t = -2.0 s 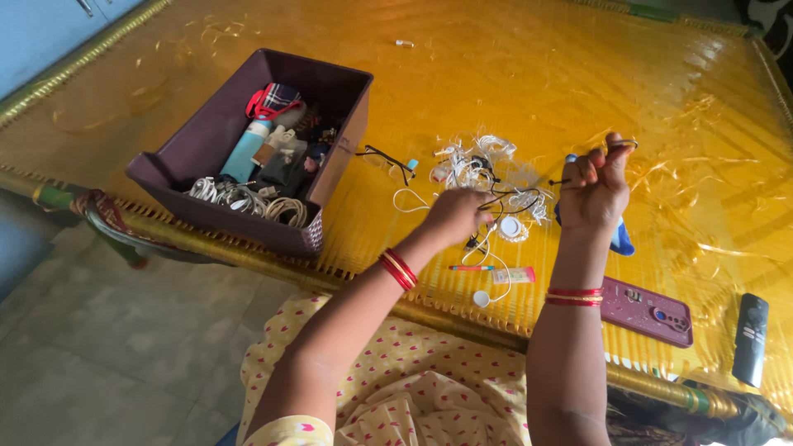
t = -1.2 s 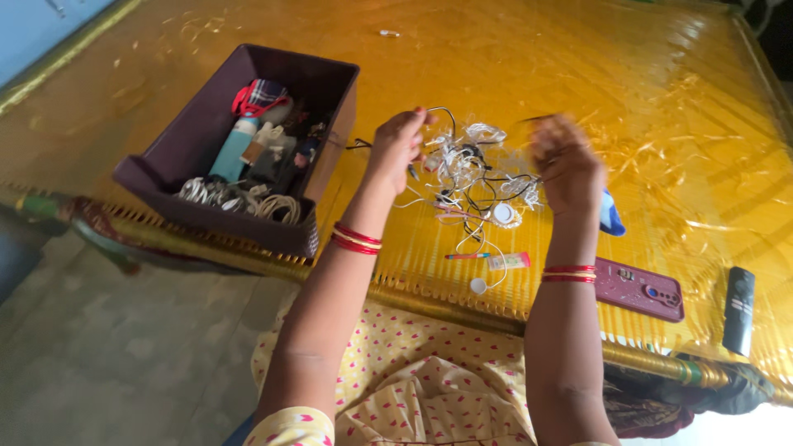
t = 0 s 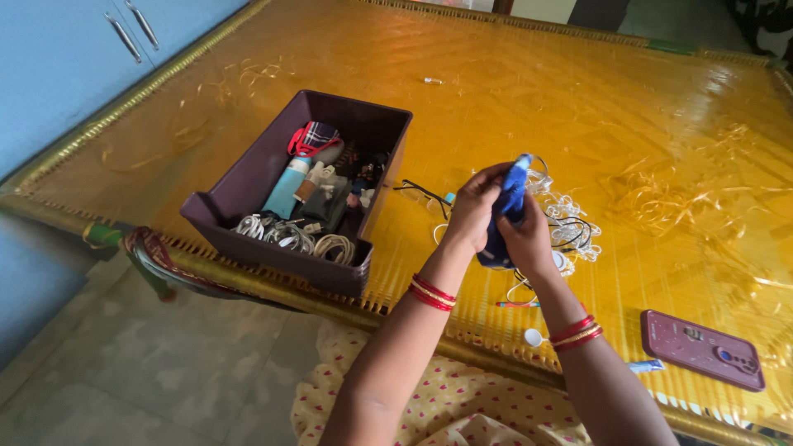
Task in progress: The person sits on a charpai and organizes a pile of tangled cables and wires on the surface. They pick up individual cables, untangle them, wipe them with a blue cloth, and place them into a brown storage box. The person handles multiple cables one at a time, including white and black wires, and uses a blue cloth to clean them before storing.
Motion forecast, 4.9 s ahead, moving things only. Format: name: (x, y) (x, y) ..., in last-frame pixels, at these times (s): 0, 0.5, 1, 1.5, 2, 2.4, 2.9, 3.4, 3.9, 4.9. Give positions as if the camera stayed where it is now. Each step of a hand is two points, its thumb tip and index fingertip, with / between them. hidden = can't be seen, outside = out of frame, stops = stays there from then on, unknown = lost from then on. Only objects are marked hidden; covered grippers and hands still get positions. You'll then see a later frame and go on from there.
blue cloth with star pattern: (506, 211) (537, 213) (538, 223) (520, 231) (558, 201) (503, 218) (529, 208) (552, 201) (527, 209) (555, 199)
black USB cable: (540, 166) (581, 181) (574, 191) (500, 205) (488, 191) (487, 202) (494, 198) (489, 186) (505, 204) (415, 203)
left hand: (503, 176)/(513, 165) (502, 207)/(504, 197) (514, 217)/(514, 197) (496, 207)/(500, 193) (478, 193)/(476, 187) (484, 207)/(492, 200) (502, 214)/(489, 190) (458, 188)/(458, 190) (508, 212)/(508, 207) (466, 200)/(470, 173)
right hand: (497, 213)/(506, 188) (534, 200)/(531, 190) (539, 199)/(530, 195) (537, 199)/(513, 198) (561, 205)/(564, 186) (514, 230)/(516, 202) (539, 218)/(548, 196) (560, 208)/(570, 192) (535, 226)/(541, 202) (566, 208)/(571, 195)

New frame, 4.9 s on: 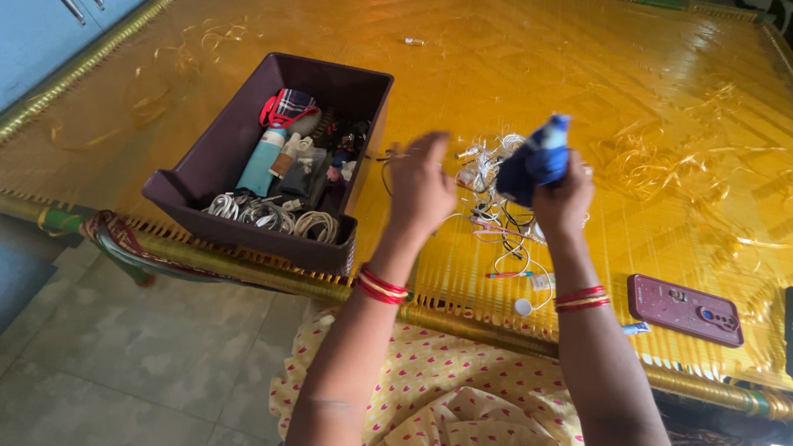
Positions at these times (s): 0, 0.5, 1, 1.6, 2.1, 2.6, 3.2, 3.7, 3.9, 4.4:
blue cloth with star pattern: (533, 164) (515, 166) (494, 174) (507, 173) (510, 178) (606, 200) (617, 219) (617, 219) (617, 219) (604, 204)
black USB cable: (389, 173) (474, 157) (401, 189) (399, 187) (401, 189) (406, 194) (408, 199) (412, 197) (409, 195) (409, 202)
left hand: (441, 169)/(445, 140) (453, 159)/(455, 158) (473, 185)/(476, 180) (475, 171)/(476, 167) (487, 171)/(485, 172) (474, 169)/(478, 166) (491, 217)/(497, 201) (498, 197)/(494, 189) (492, 190)/(491, 193) (475, 174)/(479, 171)
right hand: (545, 175)/(550, 161) (529, 180)/(535, 160) (503, 193)/(508, 162) (526, 186)/(527, 167) (527, 187)/(525, 164) (601, 196)/(643, 166) (506, 213)/(513, 204) (510, 188)/(513, 182) (502, 189)/(495, 178) (591, 201)/(630, 191)

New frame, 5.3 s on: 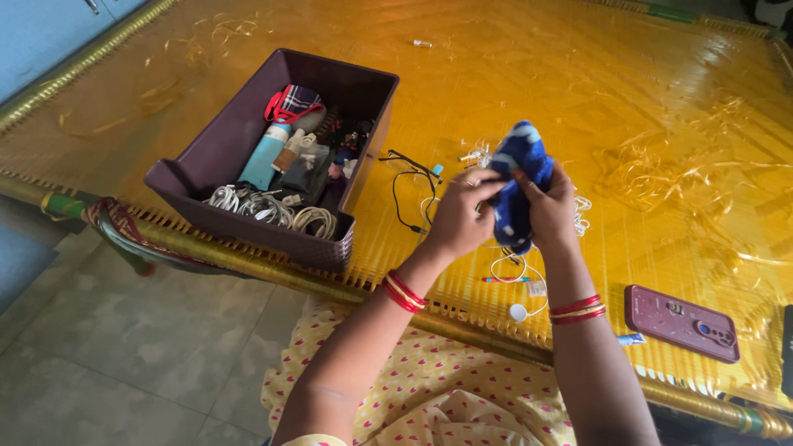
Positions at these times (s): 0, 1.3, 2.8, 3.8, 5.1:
blue cloth with star pattern: (519, 183) (522, 202) (526, 198) (535, 197) (524, 180)
black USB cable: (406, 198) (453, 232) (400, 195) (418, 219) (407, 169)
left hand: (489, 200)/(505, 180) (459, 191)/(452, 184) (470, 181)/(468, 182) (492, 175)/(489, 177) (475, 186)/(474, 147)
right hand: (518, 168)/(523, 159) (479, 193)/(479, 176) (495, 195)/(494, 168) (502, 183)/(511, 159) (525, 182)/(531, 161)

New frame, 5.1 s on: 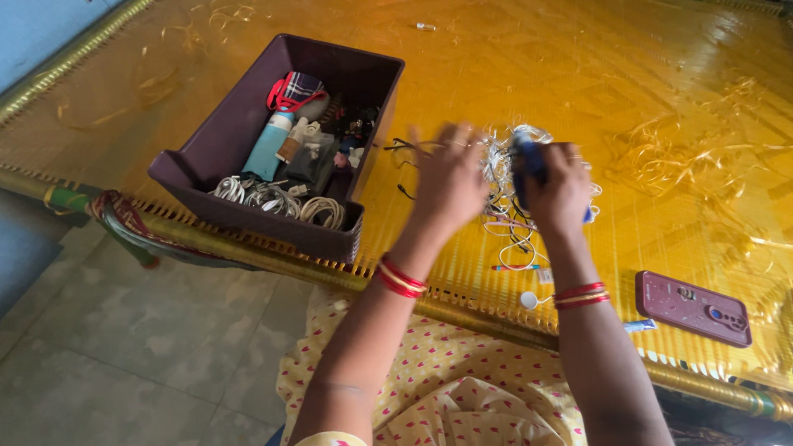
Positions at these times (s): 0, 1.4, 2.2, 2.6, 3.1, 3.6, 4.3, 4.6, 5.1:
blue cloth with star pattern: (530, 171) (515, 193) (477, 156) (457, 180) (460, 177) (479, 164) (484, 204) (493, 198) (481, 157)
black USB cable: (409, 161) (392, 185) (387, 185) (412, 151) (380, 180) (428, 151) (431, 201) (388, 178) (386, 177)
left hand: (479, 178)/(478, 137) (516, 176)/(497, 174) (465, 143)/(460, 149) (395, 120)/(399, 124) (440, 139)/(440, 142) (417, 131)/(419, 137) (469, 147)/(454, 147) (487, 179)/(481, 178) (466, 175)/(469, 173)
right hand: (530, 172)/(537, 150) (515, 166)/(523, 152) (479, 184)/(480, 151) (472, 188)/(461, 164) (457, 202)/(441, 175) (466, 186)/(473, 153) (488, 174)/(497, 162) (500, 164)/(508, 165) (488, 179)/(495, 140)

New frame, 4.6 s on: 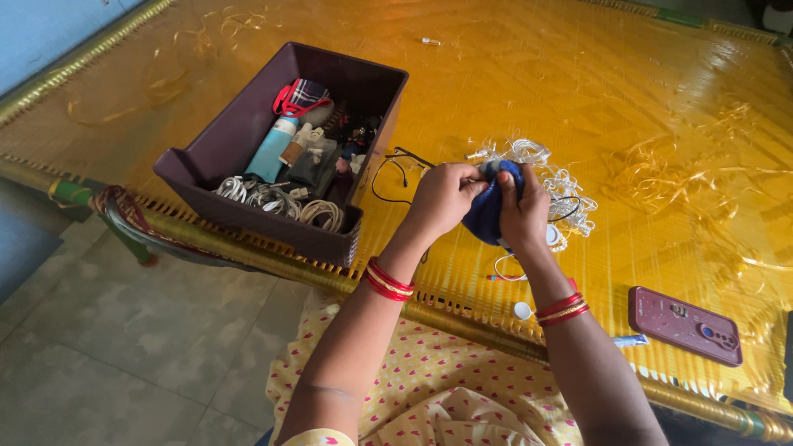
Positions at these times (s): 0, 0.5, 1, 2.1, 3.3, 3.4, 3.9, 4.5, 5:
blue cloth with star pattern: (492, 203) (480, 162) (495, 178) (634, 232) stops
black USB cable: (392, 181) (389, 179) (392, 179) (400, 176) (481, 171) (492, 177) (450, 182) (501, 190) (498, 186)
left hand: (487, 185)/(481, 184) (467, 180)/(470, 179) (477, 172)/(469, 173) (471, 161)/(472, 149) (458, 177)/(462, 179) (477, 188)/(482, 193) (440, 147)/(450, 135) (493, 203)/(505, 208) (485, 188)/(493, 200)
right hand: (500, 172)/(507, 173) (488, 186)/(496, 148) (513, 180)/(505, 154) (494, 188)/(493, 178) (509, 179)/(507, 172) (527, 168)/(524, 164) (459, 216)/(453, 210) (530, 165)/(517, 182) (525, 168)/(515, 184)

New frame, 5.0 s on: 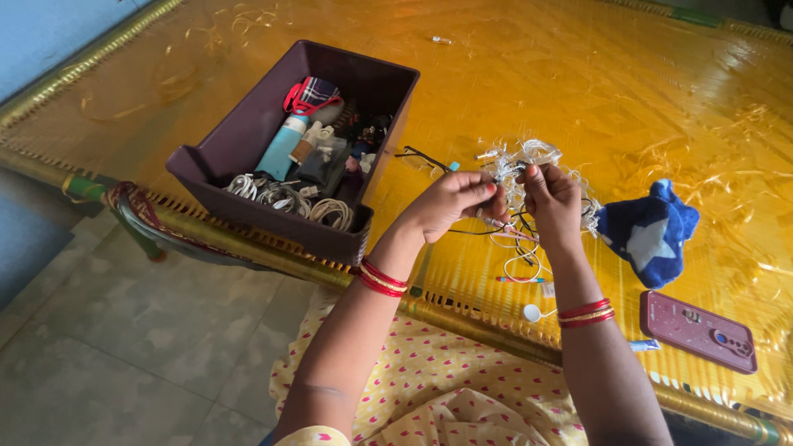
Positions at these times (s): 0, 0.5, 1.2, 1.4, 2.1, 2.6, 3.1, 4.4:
black USB cable: (506, 183) (485, 181) (482, 183) (505, 178) (459, 175) (491, 183) (482, 178) (492, 183)
left hand: (492, 186)/(500, 198) (456, 155)/(469, 166) (478, 174)/(485, 172) (493, 186)/(505, 190) (451, 149)/(460, 148) (485, 185)/(487, 190) (477, 166)/(474, 171) (475, 165)/(481, 177)
right hand: (533, 166)/(523, 181) (508, 169)/(499, 178) (505, 187)/(495, 196) (528, 166)/(517, 183) (465, 210)/(454, 215) (500, 184)/(495, 190) (494, 191)/(488, 195) (499, 180)/(496, 176)

